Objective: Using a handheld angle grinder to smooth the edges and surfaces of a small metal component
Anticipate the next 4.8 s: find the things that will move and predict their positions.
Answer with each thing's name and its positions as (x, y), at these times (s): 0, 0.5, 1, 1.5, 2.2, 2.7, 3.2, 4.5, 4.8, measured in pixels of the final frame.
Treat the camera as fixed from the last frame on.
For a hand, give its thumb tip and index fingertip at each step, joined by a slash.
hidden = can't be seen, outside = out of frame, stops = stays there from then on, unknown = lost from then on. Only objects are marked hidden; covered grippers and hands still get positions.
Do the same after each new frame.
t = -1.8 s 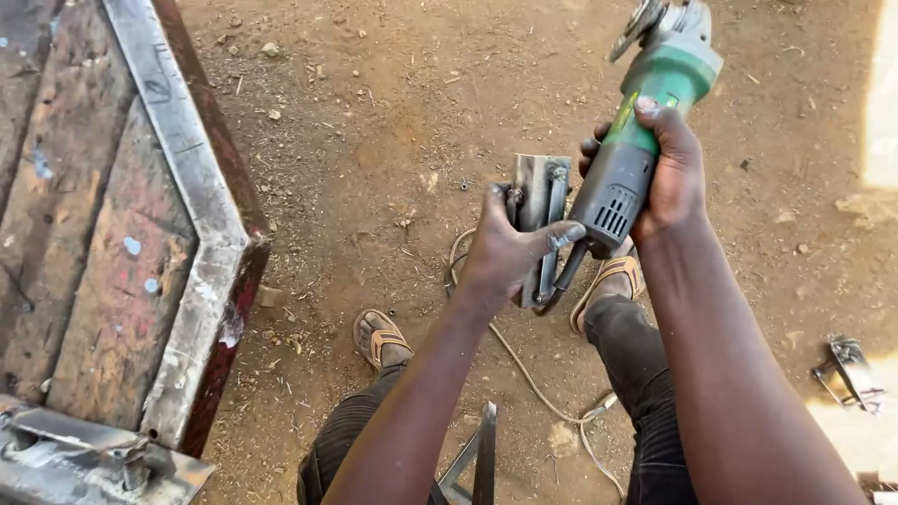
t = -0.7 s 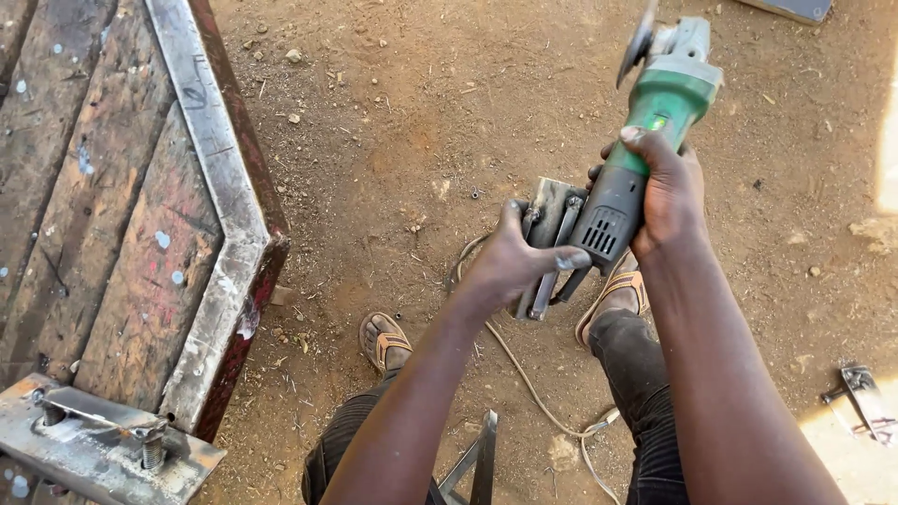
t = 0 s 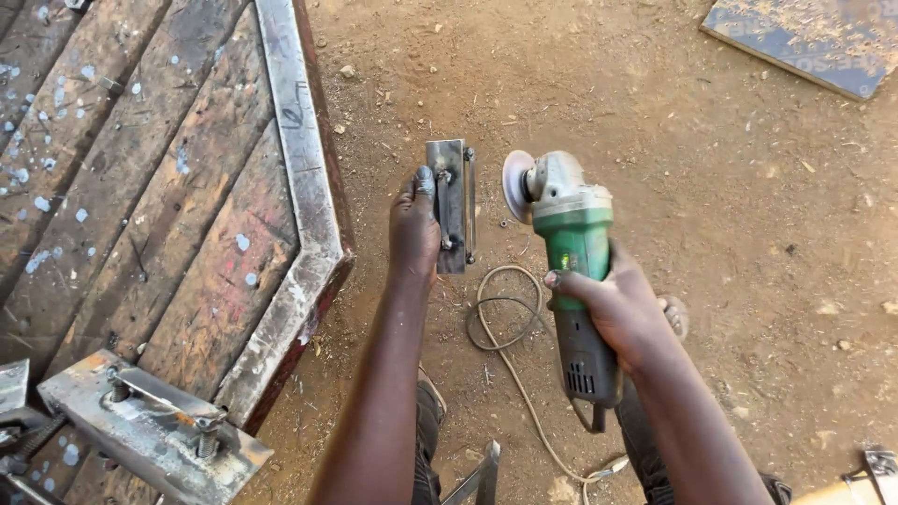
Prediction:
green angle grinder: (577, 260) (548, 257) (548, 267) (549, 259) (562, 238) (536, 267) (542, 269) (542, 275) (550, 270)
small welded metal bracket with bolts: (450, 205) (460, 214) (449, 209) (451, 206) (470, 223) (441, 221) (434, 218) (437, 216) (442, 215)
left hand: (424, 184)/(437, 176) (443, 181)/(457, 178) (429, 174)/(449, 169) (416, 181)/(434, 177) (455, 187)/(467, 203) (435, 185)/(448, 191) (429, 195)/(439, 198) (442, 195)/(455, 194) (445, 202)/(459, 200)
right hand: (544, 283)/(569, 254) (525, 286)/(540, 247) (525, 299)/(541, 257) (523, 290)/(540, 248) (530, 269)/(559, 221) (528, 314)/(535, 247) (536, 314)/(544, 246) (531, 318)/(538, 244) (537, 315)/(543, 241)

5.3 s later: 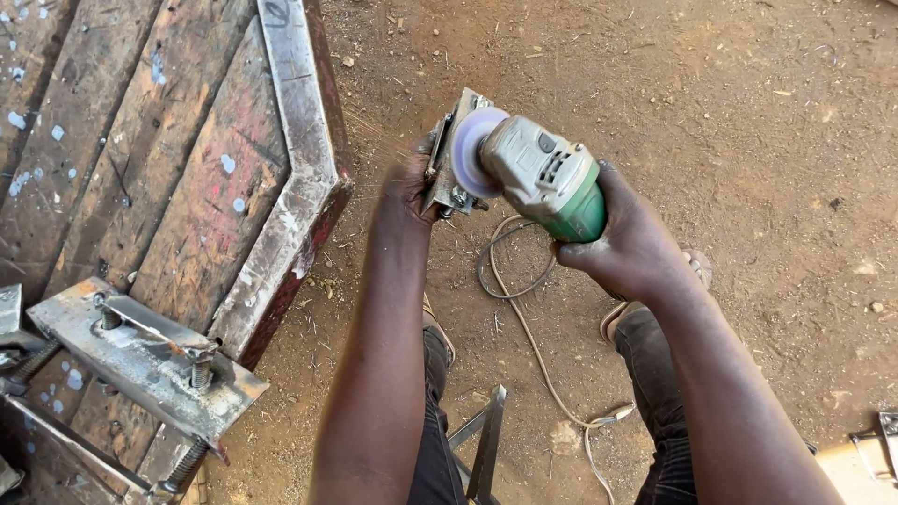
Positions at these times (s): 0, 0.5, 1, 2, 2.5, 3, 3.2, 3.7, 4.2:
green angle grinder: (571, 208) (573, 213) (574, 207) (624, 169) (631, 169) (606, 188) (592, 196) outside outside
small welded metal bracket with bolts: (452, 151) (449, 149) (455, 147) (493, 166) (498, 177) (480, 155) (471, 146) (473, 146) (487, 158)
left hand: (457, 137)/(472, 130) (456, 156)/(464, 134) (442, 130)/(453, 135) (483, 139)/(491, 148) (489, 150)/(498, 159) (464, 129)/(471, 137) (458, 118)/(468, 123) (443, 132)/(461, 134) (464, 142)/(481, 145)
right hand: (547, 253)/(569, 169) (548, 257)/(571, 173) (558, 250)/(575, 172) (596, 210)/(636, 151) (603, 207)/(645, 146) (580, 225)/(611, 158) (567, 237)/(597, 170) (837, 141)/outside outside

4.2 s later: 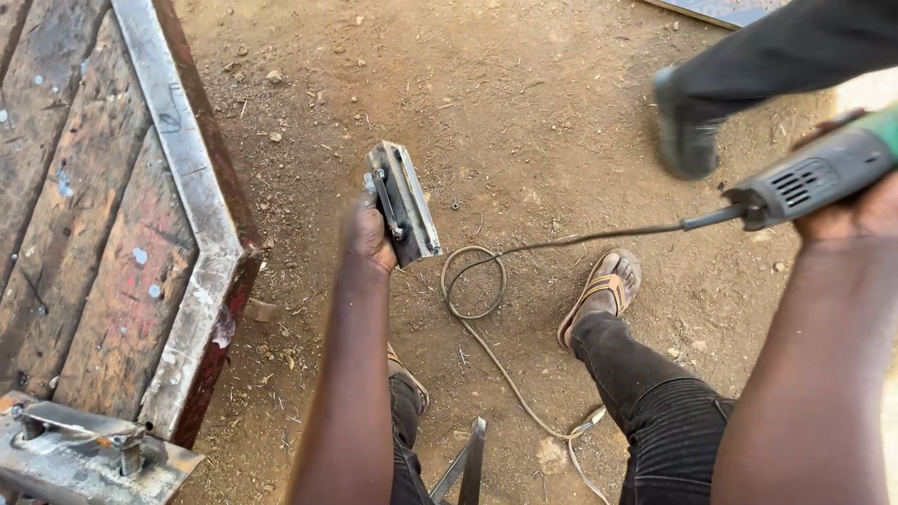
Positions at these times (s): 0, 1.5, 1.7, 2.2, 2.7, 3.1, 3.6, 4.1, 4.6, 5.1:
green angle grinder: (873, 144) (498, 258) (499, 261) (510, 244) (505, 245) (508, 235) (498, 235) (505, 220) (496, 226) (498, 225)
small welded metal bracket with bolts: (404, 203) (356, 177) (355, 178) (368, 176) (349, 173) (355, 180) (383, 180) (399, 185) (396, 185) (391, 181)
left hand: (381, 193)/(396, 193) (299, 175)/(310, 160) (297, 174)/(308, 159) (316, 165)/(322, 156) (286, 167)/(301, 152) (314, 165)/(330, 168) (368, 160)/(367, 174) (377, 156)/(388, 166) (373, 157)/(379, 170) (367, 155)/(382, 173)
right hand: (835, 117)/(815, 116) (495, 305)/(503, 250) (499, 302)/(503, 254) (497, 280)/(512, 222) (491, 290)/(508, 236) (493, 279)/(517, 221) (490, 283)/(522, 209) (493, 265)/(526, 200) (487, 274)/(515, 203) (492, 270)/(515, 208)

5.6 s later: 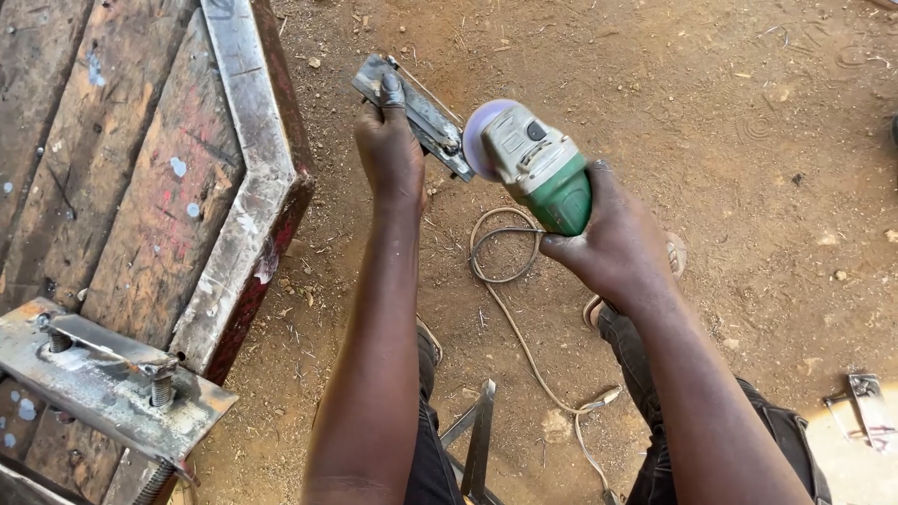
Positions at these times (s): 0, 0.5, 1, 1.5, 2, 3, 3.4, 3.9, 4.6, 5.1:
green angle grinder: (557, 195) (632, 163) (611, 167) (569, 184) (576, 186) (574, 183) (580, 179) (571, 181) (623, 160) (610, 165)
small welded metal bracket with bolts: (417, 118) (470, 139) (496, 141) (470, 143) (479, 149) (477, 152) (481, 154) (475, 155) (487, 132) (488, 140)
left hand: (396, 83)/(407, 103) (470, 123)/(477, 128) (450, 92)/(481, 125) (398, 89)/(461, 121) (412, 96)/(472, 122) (413, 97)/(464, 108) (421, 96)/(467, 105) (418, 89)/(463, 91) (393, 92)/(466, 127) (406, 98)/(471, 127)
right hand: (540, 244)/(581, 169) (598, 197)/(641, 147) (579, 205)/(616, 165) (542, 232)/(581, 169) (550, 237)/(591, 170) (551, 235)/(589, 162) (558, 231)/(591, 161) (546, 230)/(577, 162) (593, 193)/(628, 153) (582, 203)/(614, 157)

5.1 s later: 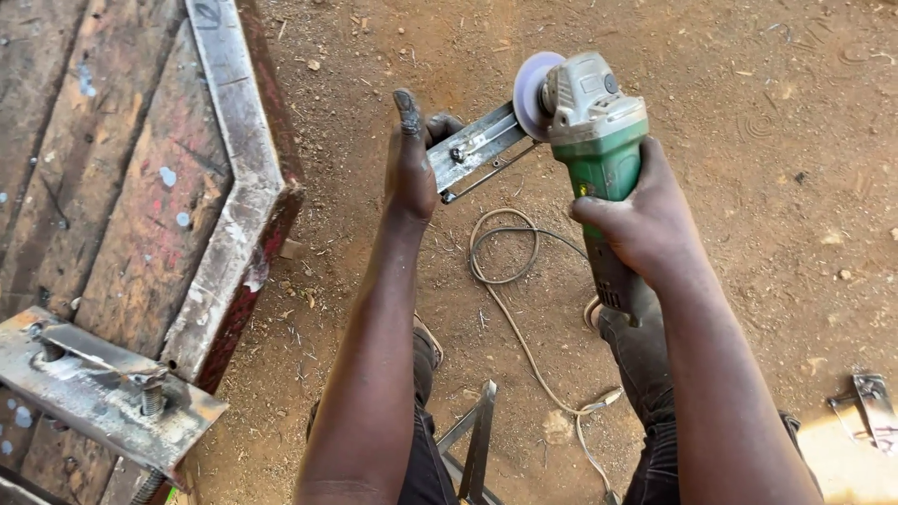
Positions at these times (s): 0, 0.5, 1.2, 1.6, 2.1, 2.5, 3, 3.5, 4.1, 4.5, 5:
green angle grinder: (603, 168) (605, 173) (622, 176) (647, 159) (651, 151) (640, 157) (590, 175) (564, 191) (557, 200) (558, 194) (553, 193)
small welded metal bracket with bolts: (480, 144) (482, 133) (485, 138) (498, 122) (501, 89) (468, 122) (448, 122) (460, 134) (420, 126) (418, 124) (407, 124)
left hand: (396, 105)/(464, 132) (405, 104)/(475, 133) (398, 109)/(466, 142) (413, 92)/(463, 120) (466, 132)/(474, 97) (444, 133)/(438, 144) (422, 116)/(419, 155) (434, 102)/(475, 89) (381, 105)/(432, 98) (378, 117)/(412, 95) (373, 94)/(381, 96)
right hand: (575, 207)/(608, 160) (571, 210)/(614, 168) (602, 222)/(626, 171) (612, 194)/(660, 162) (616, 180)/(650, 147) (608, 188)/(639, 151) (567, 220)/(589, 162) (552, 238)/(568, 148) (548, 245)/(554, 160) (547, 241)/(577, 172) (536, 239)/(567, 167)

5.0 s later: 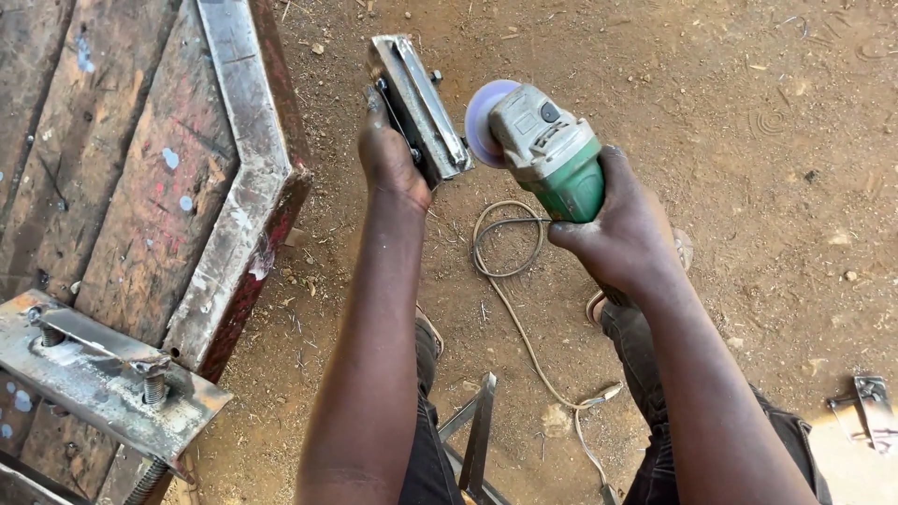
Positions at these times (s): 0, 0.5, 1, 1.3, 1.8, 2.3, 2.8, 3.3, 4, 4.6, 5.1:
green angle grinder: (568, 187) (578, 181) (577, 178) (570, 181) (596, 167) (631, 157) (656, 150) (632, 169) (587, 195) (605, 188) (601, 189)
small welded metal bracket with bolts: (420, 109) (421, 98) (464, 106) (475, 110) (494, 126) (528, 162) (475, 100) (454, 113) (469, 116) (472, 122) (474, 125)
left hand: (386, 77)/(393, 79) (385, 83)/(401, 73) (400, 91)/(405, 62) (411, 95)/(419, 69) (443, 94)/(492, 71) (517, 109)/(525, 106) (460, 88)/(472, 80) (464, 84)/(439, 81) (443, 72)/(454, 92) (453, 75)/(472, 88) (448, 75)/(467, 97)
right hand: (550, 233)/(584, 160) (557, 225)/(585, 161) (555, 222)/(598, 161) (547, 225)/(593, 163) (568, 212)/(619, 159) (598, 196)/(653, 149) (624, 178)/(651, 139) (615, 189)/(614, 160) (604, 186)/(549, 192) (612, 186)/(566, 186) (604, 194)/(568, 181)

